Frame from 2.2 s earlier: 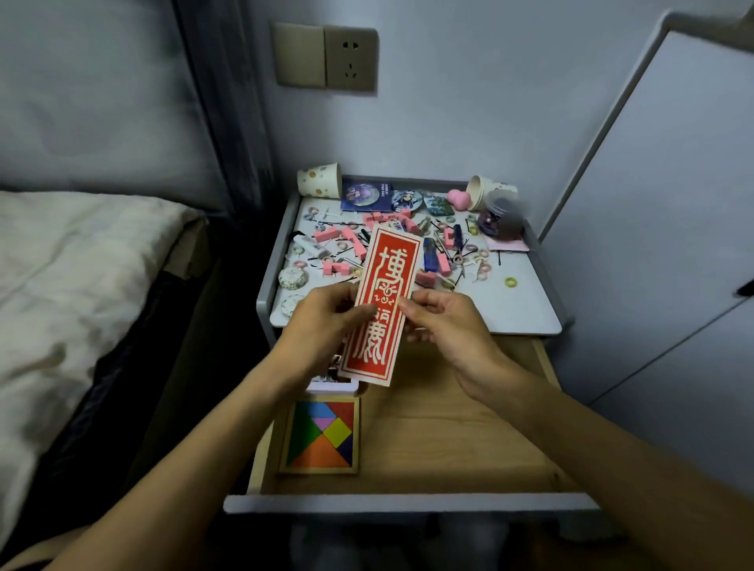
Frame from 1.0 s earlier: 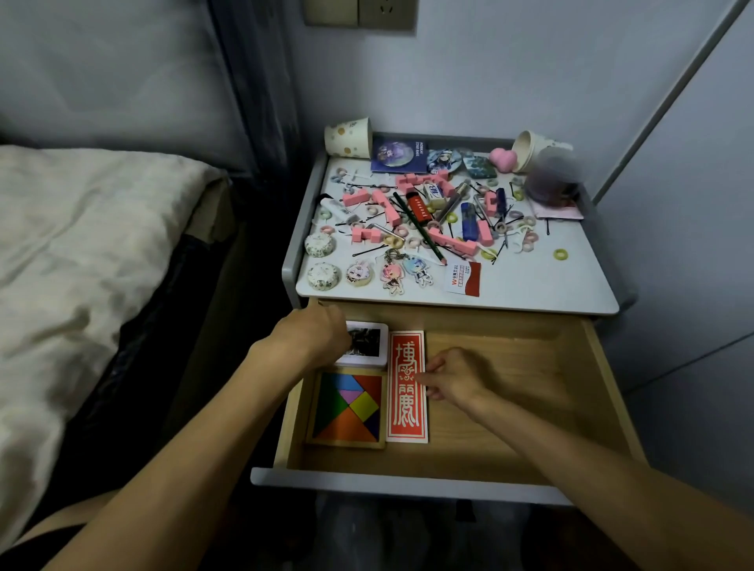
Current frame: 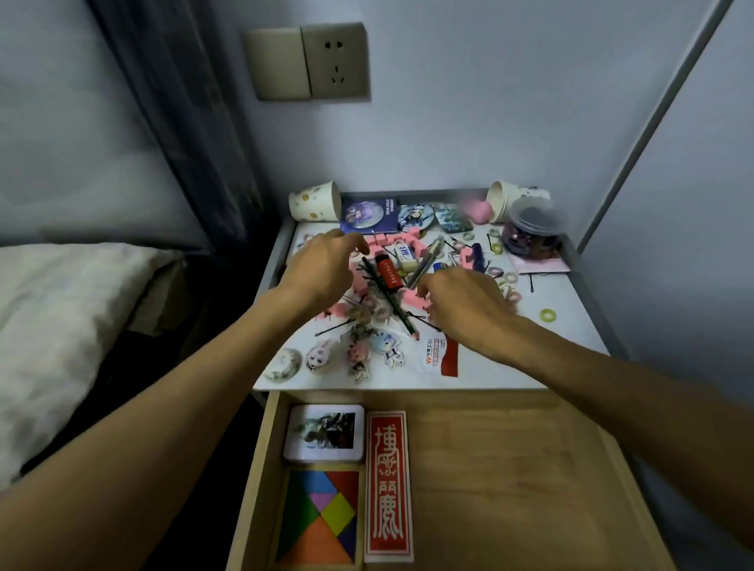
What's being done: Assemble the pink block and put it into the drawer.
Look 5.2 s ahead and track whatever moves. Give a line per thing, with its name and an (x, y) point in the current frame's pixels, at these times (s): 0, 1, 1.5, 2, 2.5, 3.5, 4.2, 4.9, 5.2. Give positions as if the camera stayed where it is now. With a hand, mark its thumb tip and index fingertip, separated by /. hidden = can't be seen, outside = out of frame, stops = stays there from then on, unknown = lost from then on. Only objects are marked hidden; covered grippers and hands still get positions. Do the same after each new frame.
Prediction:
long pink notched block: (357, 274) (307, 287) (307, 287) (341, 287) (388, 385) (422, 389) (415, 373) (414, 384) (414, 387)
long pink notched block: (418, 299) hidden hidden hidden (467, 354) (417, 369) (417, 355) (416, 367) (417, 372)
long pink notched block: (392, 239) (388, 230) (383, 234) (387, 218) (434, 349) (461, 358) (478, 358) (475, 363) (501, 355)
left hand: (339, 268)/(364, 247) (326, 284)/(315, 296) (313, 288)/(309, 298) (326, 280)/(338, 304) (382, 379)/(382, 374) (388, 348)/(414, 359) (381, 335)/(397, 329) (387, 352)/(400, 350) (384, 355)/(398, 354)
right hand: (446, 296)/(428, 288) (401, 234)/(403, 238) (396, 230)/(398, 233) (392, 232)/(390, 239) (441, 351)/(438, 369) (427, 361)/(411, 352) (441, 364)/(429, 335) (440, 372)/(424, 342) (475, 339)/(461, 352)

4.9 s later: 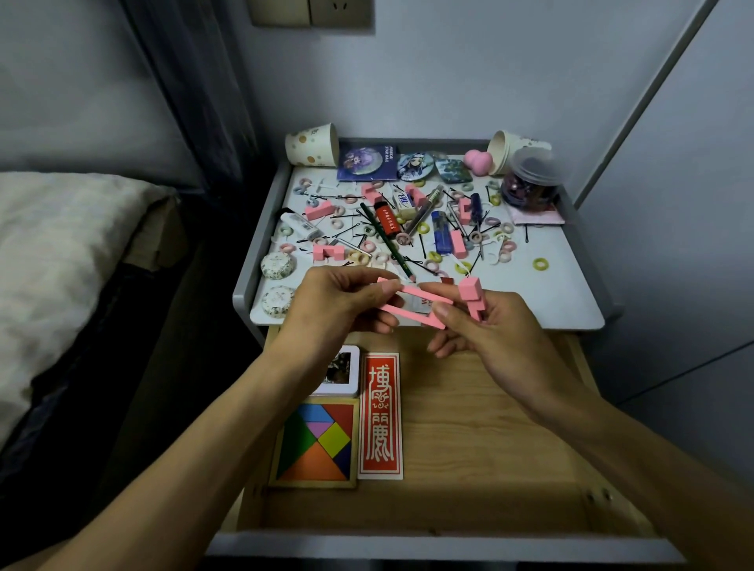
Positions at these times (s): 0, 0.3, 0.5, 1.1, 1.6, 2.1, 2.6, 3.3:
long pink notched block: (412, 316) (413, 319) (417, 326) (423, 338) (423, 341) (423, 339) (420, 343) (402, 332)
long pink notched block: (418, 293) (418, 299) (423, 305) (429, 318) (429, 320) (429, 317) (425, 319) (409, 311)
long pink notched block: (472, 297) (497, 290) (495, 294) (476, 281) (430, 298) (424, 297) (420, 298) (409, 294)
left hand: (387, 285)/(401, 283) (384, 288)/(398, 288) (389, 294)/(402, 296) (397, 307)/(408, 310) (400, 311)/(413, 303) (398, 305)/(414, 303) (397, 304)/(411, 302) (377, 297)/(391, 301)
right hand: (438, 304)/(424, 278) (473, 275)/(459, 288) (480, 270)/(459, 288) (471, 281)/(465, 274) (447, 298)/(432, 285) (436, 302)/(426, 279) (427, 311)/(423, 280) (419, 347)/(426, 288)

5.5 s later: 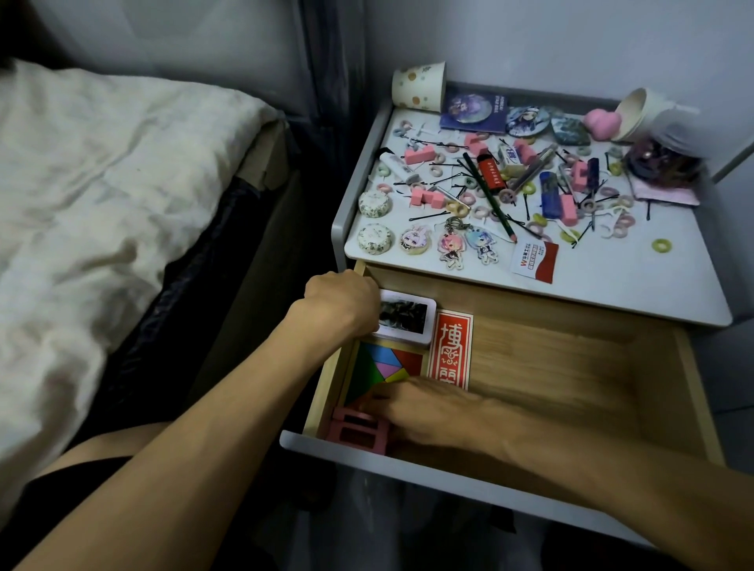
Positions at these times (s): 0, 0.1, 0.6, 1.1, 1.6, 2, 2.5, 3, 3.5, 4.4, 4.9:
short pink notched block: (428, 198) (428, 198) (428, 198) (443, 175) (417, 158) (423, 144) (425, 148) (524, 224) (534, 292) (521, 274) (530, 284)
short pink notched block: (476, 144) (476, 144) (476, 144) (476, 144) (476, 144) (476, 144) (473, 123) (557, 199) (549, 273) (534, 256) (536, 261)
short pink notched block: (524, 151) (524, 151) (524, 151) (524, 145) (518, 146) (497, 111) (535, 148) (597, 209) (577, 274) (585, 271) (588, 276)
left hand: (365, 313)/(357, 299) (361, 303)/(353, 292) (421, 192)/(431, 177) (439, 171)/(434, 178) (420, 164)/(422, 147) (437, 133)/(436, 137) (434, 126)/(436, 140) (531, 211)/(534, 209) (533, 257)/(542, 265) (513, 252)/(525, 247) (518, 266)/(532, 248)
right hand: (383, 419)/(351, 400) (392, 413)/(367, 389) (525, 217)/(513, 207) (527, 137)/(532, 132) (531, 145)/(530, 154) (499, 108)/(493, 118) (471, 122)/(487, 133) (558, 205)/(554, 200) (528, 275)/(543, 263) (544, 272)/(535, 245) (547, 274)/(536, 246)

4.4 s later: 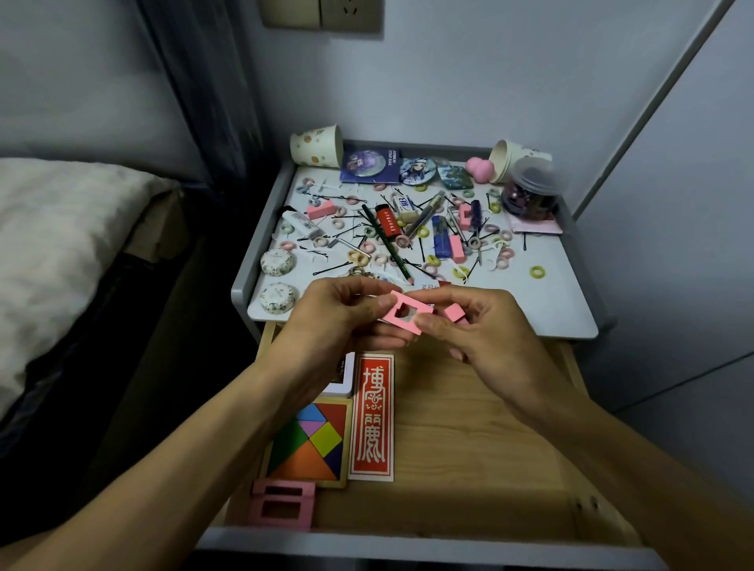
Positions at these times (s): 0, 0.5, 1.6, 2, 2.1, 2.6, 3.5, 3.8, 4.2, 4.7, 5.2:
short pink notched block: (401, 323) (408, 331) (418, 345) (421, 343) (417, 341) (406, 336) (391, 343) (381, 357) (355, 491) (334, 517) (324, 523)
short pink notched block: (412, 303) (414, 308) (427, 327) (428, 326) (423, 323) (411, 318) (396, 323) (386, 336) (352, 473) (333, 498) (329, 502)
short pink notched block: (455, 312) (458, 317) (456, 305) (433, 308) (429, 307) (416, 301) (399, 307) (389, 322) (347, 460) (331, 488) (329, 491)
left hand: (389, 303)/(401, 296) (394, 316)/(405, 298) (413, 328)/(410, 320) (412, 325)/(416, 313) (409, 323)/(413, 312) (398, 321)/(403, 314) (384, 325)/(388, 321) (374, 336)/(374, 338) (254, 349)/(247, 359) (242, 374)/(248, 375) (239, 383)/(247, 384)
right hand: (418, 319)/(409, 294) (421, 321)/(410, 294) (440, 316)/(438, 290) (429, 319)/(427, 286) (421, 324)/(426, 282) (415, 353)/(417, 291) (401, 351)/(403, 294) (387, 368)/(388, 311) (361, 491)/(335, 449) (346, 492)/(318, 471) (332, 492)/(311, 478)

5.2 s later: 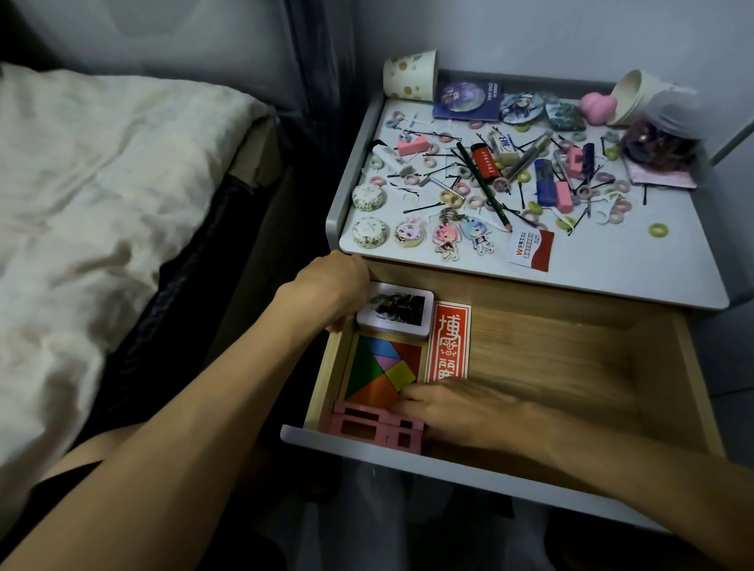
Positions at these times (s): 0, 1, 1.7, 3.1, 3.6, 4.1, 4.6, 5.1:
short pink notched block: (412, 146) (412, 146) hidden (500, 177) (533, 242) (533, 246) stops
short pink notched block: (575, 160) (575, 160) (575, 160) (562, 147) (548, 214) (539, 222) (540, 227) (540, 232)
short pink notched block: (563, 195) (563, 195) (562, 185) (572, 170) (566, 235) (590, 242) (586, 247) (584, 247)
left hand: (330, 311)/(341, 312) (383, 257)/(376, 261) (425, 136)/(415, 131) (499, 182)/(507, 176) (534, 243)/(528, 224) (522, 223)/(527, 229) (524, 223)/(525, 215) (527, 230)/(534, 210)
right hand: (408, 423)/(387, 408) (450, 350)/(434, 329) (564, 189)/(555, 172) (570, 151)/(569, 159) (566, 216)/(556, 222) (548, 232)/(538, 228) (544, 240)/(534, 227) (543, 244)/(548, 230)

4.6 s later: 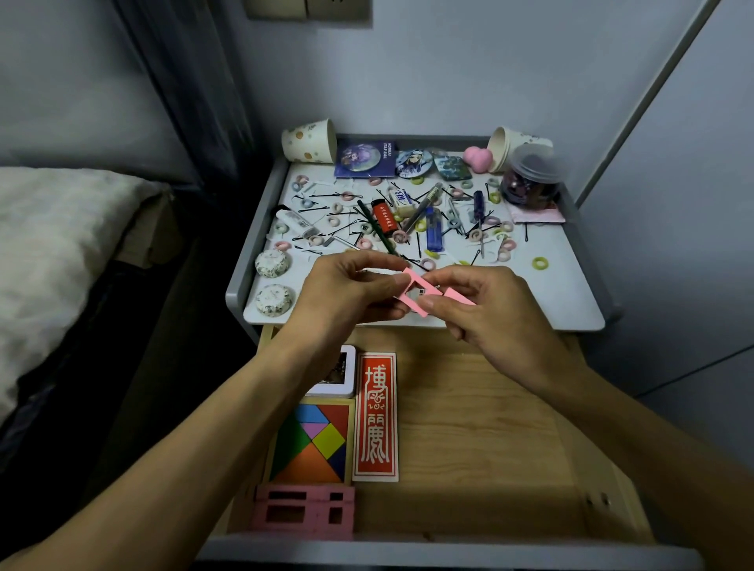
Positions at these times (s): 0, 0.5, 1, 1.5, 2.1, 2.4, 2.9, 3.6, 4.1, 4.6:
short pink notched block: (412, 304) (413, 309) (409, 313) (416, 328) (411, 321) (409, 323) (407, 321) (341, 387) (280, 518) (277, 522)
short pink notched block: (422, 281) (422, 286) (416, 294) (423, 307) (417, 302) (416, 305) (412, 302) (348, 365) (279, 498) (279, 501)
short pink notched block: (459, 298) (458, 299) (445, 292) (432, 285) (420, 287) (419, 288) (414, 286) (350, 353) (275, 486) (279, 488)
left hand: (402, 283)/(405, 273) (405, 288)/(410, 268) (403, 300)/(404, 289) (411, 310)/(412, 296) (404, 304)/(405, 298) (404, 305)/(404, 300) (400, 305)/(399, 297) (328, 334)/(308, 346) (289, 378)/(267, 364) (286, 386)/(271, 362)
right hand: (422, 297)/(413, 284) (422, 300)/(425, 286) (451, 269)/(455, 281) (440, 283)/(428, 265) (412, 332)/(413, 271) (415, 333)/(414, 270) (412, 331)/(414, 278) (350, 405)/(342, 347) (283, 507)/(269, 484) (293, 495)/(266, 474)

